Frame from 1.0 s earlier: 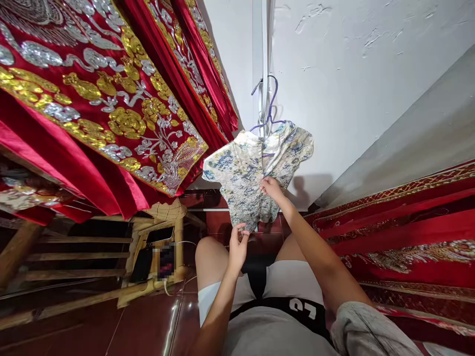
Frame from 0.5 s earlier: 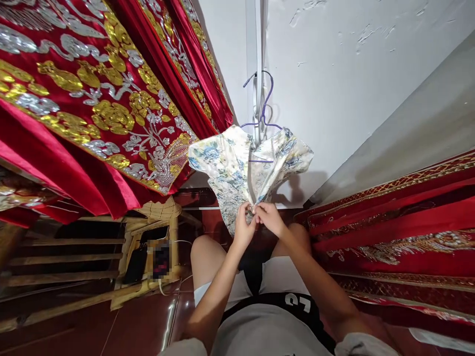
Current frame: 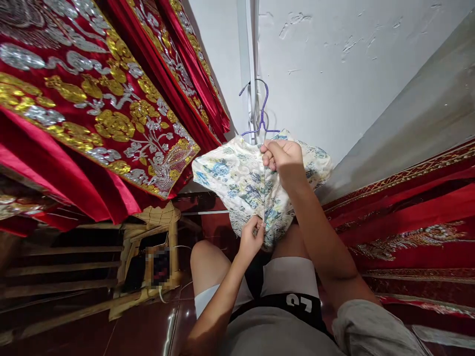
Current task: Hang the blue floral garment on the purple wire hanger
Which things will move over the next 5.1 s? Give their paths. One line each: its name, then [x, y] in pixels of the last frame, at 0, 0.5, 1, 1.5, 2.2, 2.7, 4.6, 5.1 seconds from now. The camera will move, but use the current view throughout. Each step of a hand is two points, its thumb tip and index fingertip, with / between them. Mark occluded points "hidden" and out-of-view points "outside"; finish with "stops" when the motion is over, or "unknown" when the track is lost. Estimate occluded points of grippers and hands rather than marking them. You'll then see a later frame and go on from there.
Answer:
blue floral garment: [256, 188] [263, 190] [259, 181] [269, 228] [244, 210] [254, 194] [211, 177] [241, 193]
purple wire hanger: [261, 129] [261, 129] [261, 129] [261, 129] [261, 129] [268, 150] hidden hidden
left hand: [263, 224]/[261, 232] [264, 159]/[264, 159] [205, 183]/[211, 184] [268, 208]/[270, 211] [214, 216]/[205, 224] [219, 158]/[225, 148] unknown
right hand: [262, 144]/[261, 154] [267, 163]/[265, 173] [260, 209]/[261, 217] [276, 199]/[263, 215] [269, 174]/[259, 172] [285, 187]/[276, 183] [289, 229]/[263, 221] [278, 216]/[267, 227]

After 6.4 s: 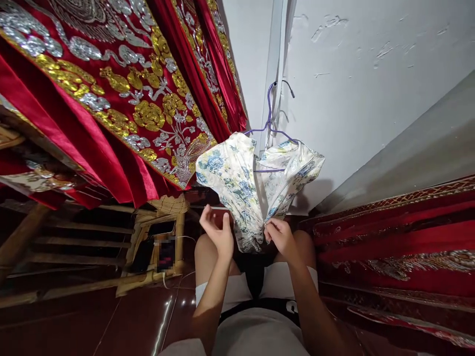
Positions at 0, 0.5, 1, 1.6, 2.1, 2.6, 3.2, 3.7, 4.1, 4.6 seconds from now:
blue floral garment: [254, 188] [268, 185] [265, 183] [264, 185] [269, 189] [273, 180] [264, 227] [259, 204] [260, 196] [258, 192]
purple wire hanger: [269, 140] [269, 140] [269, 140] [269, 140] [269, 140] [269, 140] [269, 140] [269, 140] [282, 150] [280, 150]
left hand: [230, 214]/[218, 208] [265, 226]/[266, 230] [263, 226]/[266, 227] [260, 220]/[260, 225] [271, 139]/[267, 147] unknown
right hand: [265, 227]/[269, 236] [264, 227]/[266, 233] [266, 225]/[265, 229] [283, 151]/[287, 159] [273, 168]/[275, 177] [259, 206]/[266, 214] [271, 195]/[257, 207] [280, 168]/[275, 165] [295, 176]/[295, 181] [287, 188]/[281, 183]

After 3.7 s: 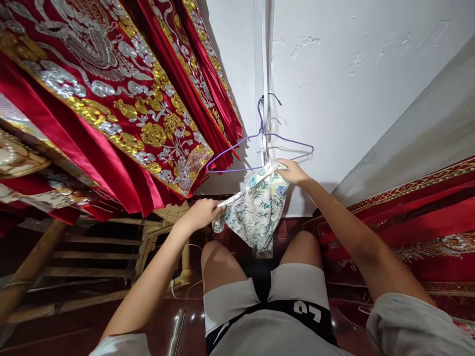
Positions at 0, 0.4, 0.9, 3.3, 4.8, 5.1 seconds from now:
blue floral garment: [258, 206] [258, 198] [255, 194] [264, 187] [270, 186] [272, 190]
purple wire hanger: [260, 150] [269, 154] [267, 154] [277, 127] [270, 146] [270, 146]
left hand: [225, 206]/[219, 213] [220, 191]/[224, 183] [223, 163]/[225, 153] [230, 198]/[231, 190] [270, 221]/[270, 226] [265, 164]/[266, 156]
right hand: [277, 170]/[271, 168] [291, 177]/[291, 181] [283, 189]/[278, 184] [360, 144]/[340, 150] [273, 148]/[273, 159] [274, 159]/[272, 170]

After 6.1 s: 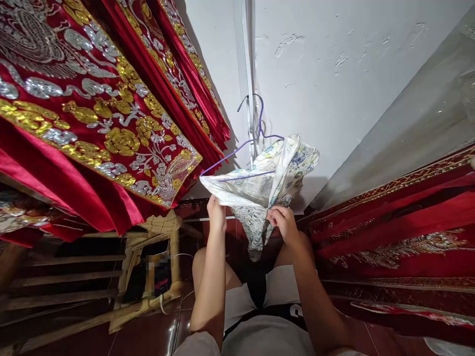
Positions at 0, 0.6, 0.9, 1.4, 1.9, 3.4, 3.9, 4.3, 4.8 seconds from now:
blue floral garment: [261, 188] [265, 228] [257, 225] [250, 216] [259, 202] [219, 259] [238, 200] [242, 203] [244, 195]
purple wire hanger: [254, 150] [254, 150] [254, 150] [254, 150] [272, 161] hidden hidden [250, 150] [250, 150]
left hand: [223, 193]/[223, 193] [268, 204]/[267, 205] [247, 214]/[248, 212] [217, 213]/[208, 224] [221, 171]/[227, 160] unknown
right hand: [269, 211]/[268, 221] [272, 199]/[254, 210] [261, 206]/[257, 201] [279, 182]/[274, 183] [296, 185]/[290, 175] [327, 254]/[271, 253] [298, 226]/[283, 230] [255, 230]/[259, 241] [257, 227]/[262, 239]

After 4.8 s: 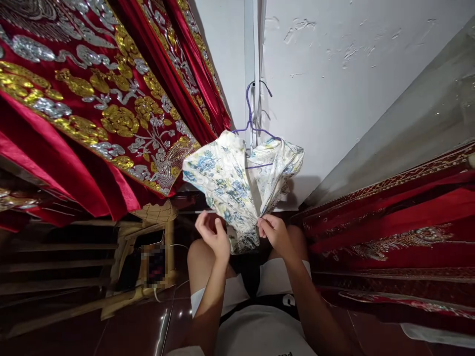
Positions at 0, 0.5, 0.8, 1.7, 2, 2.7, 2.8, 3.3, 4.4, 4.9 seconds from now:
blue floral garment: [243, 188] [255, 186] [261, 189] [264, 189] [266, 217] [250, 209] [246, 210] [248, 196] [260, 183] [215, 257]
purple wire hanger: [252, 140] [252, 140] [252, 140] [252, 140] [252, 140] [252, 140] [252, 140] [272, 148] [247, 127] [186, 195]
left hand: [223, 219]/[215, 213] [258, 222]/[262, 225] [250, 192]/[249, 178] [231, 189]/[233, 193] [263, 195]/[265, 194] [227, 216]/[213, 222] [215, 208]/[206, 214] [222, 164]/[223, 159] [202, 150]/[206, 150] [200, 151]/[218, 170]
right hand: [256, 219]/[260, 231] [260, 154]/[261, 166] [252, 150]/[254, 163] [263, 203]/[266, 214] [268, 198]/[251, 200] [261, 162]/[255, 160] [263, 168]/[259, 169] [279, 184]/[275, 178] [339, 139]/[313, 142] [265, 190]/[257, 178]

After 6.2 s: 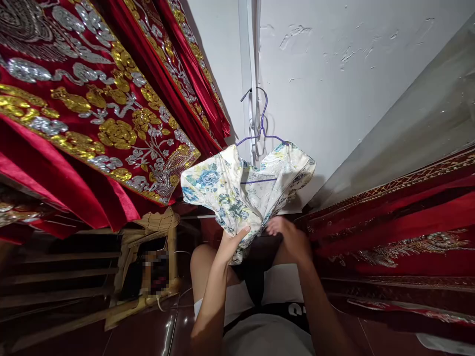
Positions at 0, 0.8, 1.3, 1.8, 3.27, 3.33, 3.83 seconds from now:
blue floral garment: [246, 193] [260, 186] [263, 195] [256, 183] [250, 215] [248, 217] [250, 206]
purple wire hanger: [261, 150] [261, 150] [261, 150] [261, 150] [261, 150] [261, 150] [281, 156]
left hand: [248, 228]/[241, 214] [262, 228]/[262, 234] [255, 178]/[256, 167] [175, 146]/[190, 155] [236, 230]/[234, 232] [230, 226]/[227, 232] [206, 171]/[215, 167]
right hand: [278, 219]/[276, 227] [267, 183]/[267, 196] [266, 171]/[263, 187] [260, 198]/[261, 211] unknown

